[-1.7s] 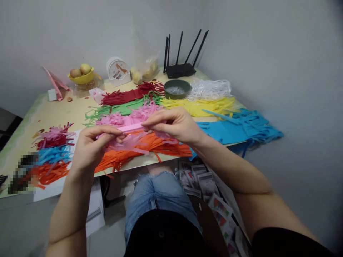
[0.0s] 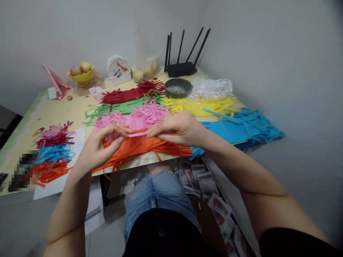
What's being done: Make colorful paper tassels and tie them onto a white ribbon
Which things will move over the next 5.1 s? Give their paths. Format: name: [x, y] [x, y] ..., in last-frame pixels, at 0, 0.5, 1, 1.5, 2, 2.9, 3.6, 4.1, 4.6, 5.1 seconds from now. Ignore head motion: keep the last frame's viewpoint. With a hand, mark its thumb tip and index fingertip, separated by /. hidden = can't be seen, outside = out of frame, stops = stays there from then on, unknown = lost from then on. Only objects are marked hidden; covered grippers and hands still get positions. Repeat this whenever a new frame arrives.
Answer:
pink fringed tissue paper: [138, 134] [140, 132] [134, 127] [128, 121] [117, 126] [130, 123] [126, 132] [126, 133] stops
left hand: [129, 140]/[131, 138] [132, 136]/[136, 135] [131, 127]/[135, 123] [108, 120]/[113, 124] [103, 115]/[102, 118] [127, 114]/[127, 115] [122, 122]/[123, 122] [122, 124]/[123, 126] stops
right hand: [155, 136]/[147, 141] [144, 135]/[137, 134] [133, 126]/[131, 127] [153, 83]/[151, 86] [171, 94]/[174, 92] [129, 114]/[126, 113] [125, 118]/[126, 122] [124, 121]/[128, 121] [124, 122]/[126, 123] [121, 122]/[124, 122]

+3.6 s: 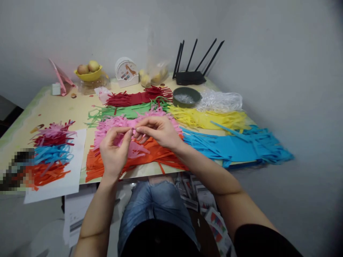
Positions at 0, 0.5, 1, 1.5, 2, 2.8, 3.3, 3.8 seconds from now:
pink fringed tissue paper: [135, 143] [134, 146] [134, 149] [134, 149] [134, 149] [119, 157] [32, 125] hidden
left hand: [130, 131]/[131, 131] [131, 134]/[131, 136] [130, 135]/[130, 136] [131, 135]/[129, 135] [130, 138]/[128, 138] [116, 143]/[115, 142] [60, 123]/[61, 124] [125, 109]/[127, 108]
right hand: [135, 130]/[135, 131] [135, 133]/[137, 131] [134, 134]/[135, 133] [131, 133]/[132, 131] [129, 137]/[130, 135] [114, 136]/[122, 140] [146, 138]/[145, 142] [223, 124]/[217, 120]

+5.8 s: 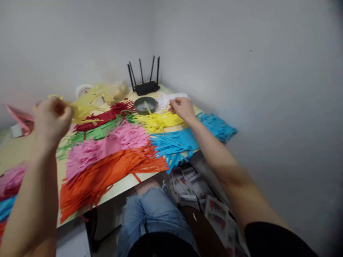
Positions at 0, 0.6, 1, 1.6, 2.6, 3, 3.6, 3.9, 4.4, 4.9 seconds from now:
yellow fringed tissue paper: [88, 102] [84, 161] [97, 154] [93, 163] [95, 163] [91, 168] [97, 164] [95, 168] [98, 170] [99, 170]
left hand: [68, 110]/[68, 111] [76, 165]/[74, 152] [88, 165]/[89, 167] [66, 182]/[73, 179] [74, 174]/[75, 167] [67, 185]/[77, 185] [82, 174]/[78, 180] [78, 180]/[80, 175] [85, 179]/[75, 185] [85, 178]/[89, 170]
right hand: [168, 101]/[166, 107] [97, 149]/[99, 149] [108, 150]/[112, 147] [127, 151]/[114, 160] [117, 158]/[108, 158] [113, 159]/[114, 161] [108, 164]/[112, 158] [109, 164]/[104, 164] [110, 167]/[106, 163] [110, 167]/[108, 167]

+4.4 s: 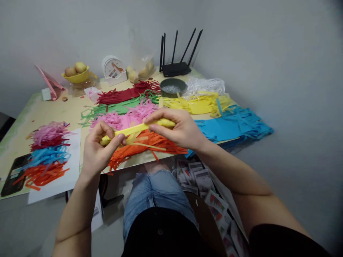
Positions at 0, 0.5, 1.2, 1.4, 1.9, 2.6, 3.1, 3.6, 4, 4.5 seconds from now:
yellow fringed tissue paper: [135, 130] [136, 130] [140, 139] [139, 137] [132, 132] [137, 126] [140, 135] [140, 137] [137, 133] [137, 136]
left hand: [123, 135]/[113, 139] [122, 135]/[125, 130] [136, 143]/[138, 141] [133, 138]/[134, 140] [127, 134]/[129, 131] [132, 117]/[133, 121] [135, 125]/[134, 131] [131, 125]/[129, 133] [129, 124]/[126, 128] [128, 126]/[125, 130]
right hand: [149, 128]/[144, 125] [150, 128]/[145, 129] [153, 141]/[146, 145] [154, 142]/[144, 140] [132, 139]/[133, 139] [131, 116]/[128, 116] [135, 122]/[134, 125] unknown

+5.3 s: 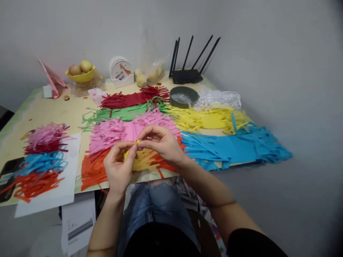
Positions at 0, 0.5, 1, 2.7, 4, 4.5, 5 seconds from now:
yellow fringed tissue paper: [140, 156] [140, 168] [140, 169] hidden hidden hidden [39, 133]
yellow fringed tissue paper: hidden hidden hidden [205, 112] [214, 108] [190, 100] [146, 86]
left hand: [136, 146]/[136, 146] [134, 159]/[133, 157] [135, 163]/[129, 158] unknown
right hand: [137, 146]/[140, 141] [134, 161]/[135, 155] [132, 158]/[131, 160] [232, 125]/[225, 121] unknown

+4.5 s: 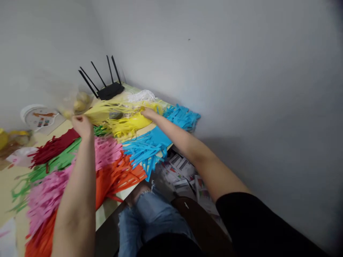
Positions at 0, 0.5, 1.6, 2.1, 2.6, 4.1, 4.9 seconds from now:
yellow fringed tissue paper: [105, 129] [36, 153] [49, 203] [51, 221] [59, 229] [58, 228] [61, 227]

